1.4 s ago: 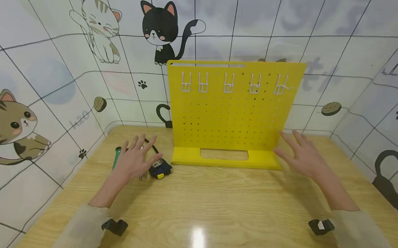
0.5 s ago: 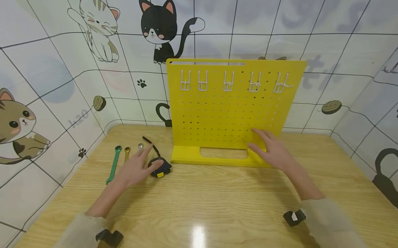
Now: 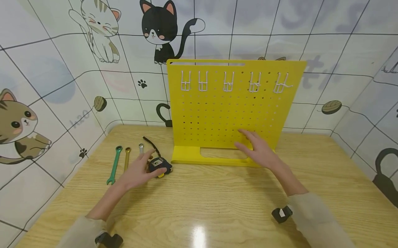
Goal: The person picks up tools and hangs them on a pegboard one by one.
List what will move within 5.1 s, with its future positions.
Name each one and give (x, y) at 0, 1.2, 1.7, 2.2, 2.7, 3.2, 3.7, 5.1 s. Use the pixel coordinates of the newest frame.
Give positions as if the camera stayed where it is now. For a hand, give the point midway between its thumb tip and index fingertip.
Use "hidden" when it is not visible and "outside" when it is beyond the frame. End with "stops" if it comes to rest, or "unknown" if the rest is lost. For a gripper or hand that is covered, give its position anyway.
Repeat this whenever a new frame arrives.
blue and black tape measure with strap: (160, 166) (159, 171) (158, 176) (158, 179) (158, 182) (157, 182) (157, 182) (162, 172)
left hand: (161, 159) (162, 172) (162, 177) (162, 180) (162, 182) (162, 182) (162, 182) (165, 173)
right hand: (240, 137) (203, 141) (188, 145) (171, 146) (164, 149) (162, 154) (161, 155) (164, 135)

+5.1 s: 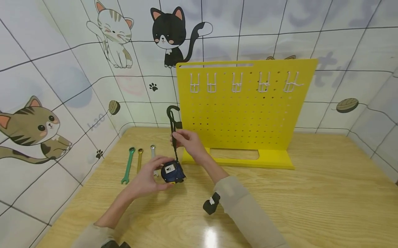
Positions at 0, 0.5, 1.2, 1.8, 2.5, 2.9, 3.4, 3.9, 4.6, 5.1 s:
blue and black tape measure with strap: (173, 172) (179, 165) (187, 151) (190, 145) (191, 141) (192, 140) (192, 141) (196, 138) (198, 137) (199, 137)
left hand: (176, 173) (181, 165) (188, 151) (192, 146) (193, 141) stops
right hand: (174, 135) (178, 128) (191, 115) (195, 108) (194, 105) (195, 105) (195, 109) (197, 112) (200, 116) (202, 118)

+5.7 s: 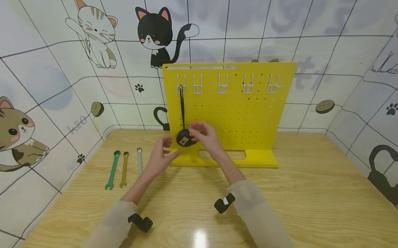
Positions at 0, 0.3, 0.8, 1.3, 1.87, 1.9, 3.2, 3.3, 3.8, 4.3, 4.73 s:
silver wrench: (140, 165) (140, 165) (140, 165) (140, 165) (140, 165) (140, 165) (155, 167) (155, 167) (157, 168) (157, 168) (157, 163)
left hand: (178, 145) (175, 147) (163, 152) (152, 157) (144, 168) (144, 169) (145, 180) (146, 180) (149, 180) (154, 185) (158, 183)
right hand: (193, 127) (190, 130) (182, 133) (180, 136) (176, 137) (176, 138) (171, 149) (170, 151) (167, 160) (160, 163) (158, 157)

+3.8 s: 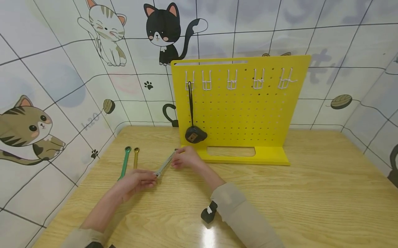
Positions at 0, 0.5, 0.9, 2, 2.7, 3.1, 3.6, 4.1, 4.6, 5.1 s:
silver wrench: (166, 164) (167, 163) (166, 159) (170, 136) (182, 129) (192, 122) (199, 113) (204, 107) stops
left hand: (159, 176) (163, 180) (167, 178) (178, 161) (188, 153) (197, 147) (204, 138) (208, 132) (209, 130) (212, 129)
right hand: (176, 156) (169, 159) (167, 153) (170, 131) (182, 124) (193, 116) (201, 107) (206, 101) stops

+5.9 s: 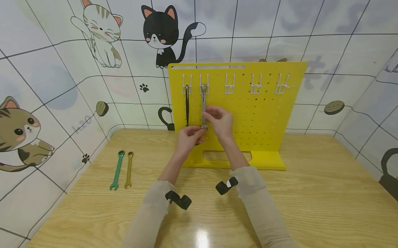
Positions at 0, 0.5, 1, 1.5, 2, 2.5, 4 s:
left hand: (206, 130) (204, 129) (204, 133) (204, 141) (197, 149) (183, 152) (136, 166)
right hand: (206, 111) (207, 112) (212, 112) (207, 115) (197, 127) (191, 133) (177, 145)

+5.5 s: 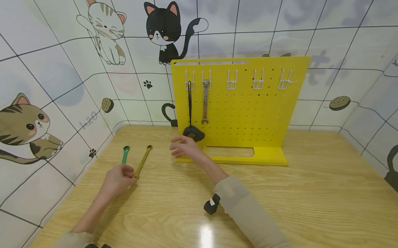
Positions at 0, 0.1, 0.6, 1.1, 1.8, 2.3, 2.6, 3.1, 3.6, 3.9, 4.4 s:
gold wrench: (142, 163) (143, 162) (148, 165) (154, 167) (158, 158) (157, 151) (159, 146) (173, 140) (191, 128) (200, 125) (211, 119)
left hand: (137, 177) (137, 177) (144, 178) (154, 179) (163, 178) (165, 174) (167, 169) (179, 163) (193, 152) (202, 149) (213, 144)
right hand: (173, 144) (172, 146) (161, 157) (158, 164) (158, 156) (154, 149) (158, 143) (172, 137) (190, 125) (200, 122) (212, 116)

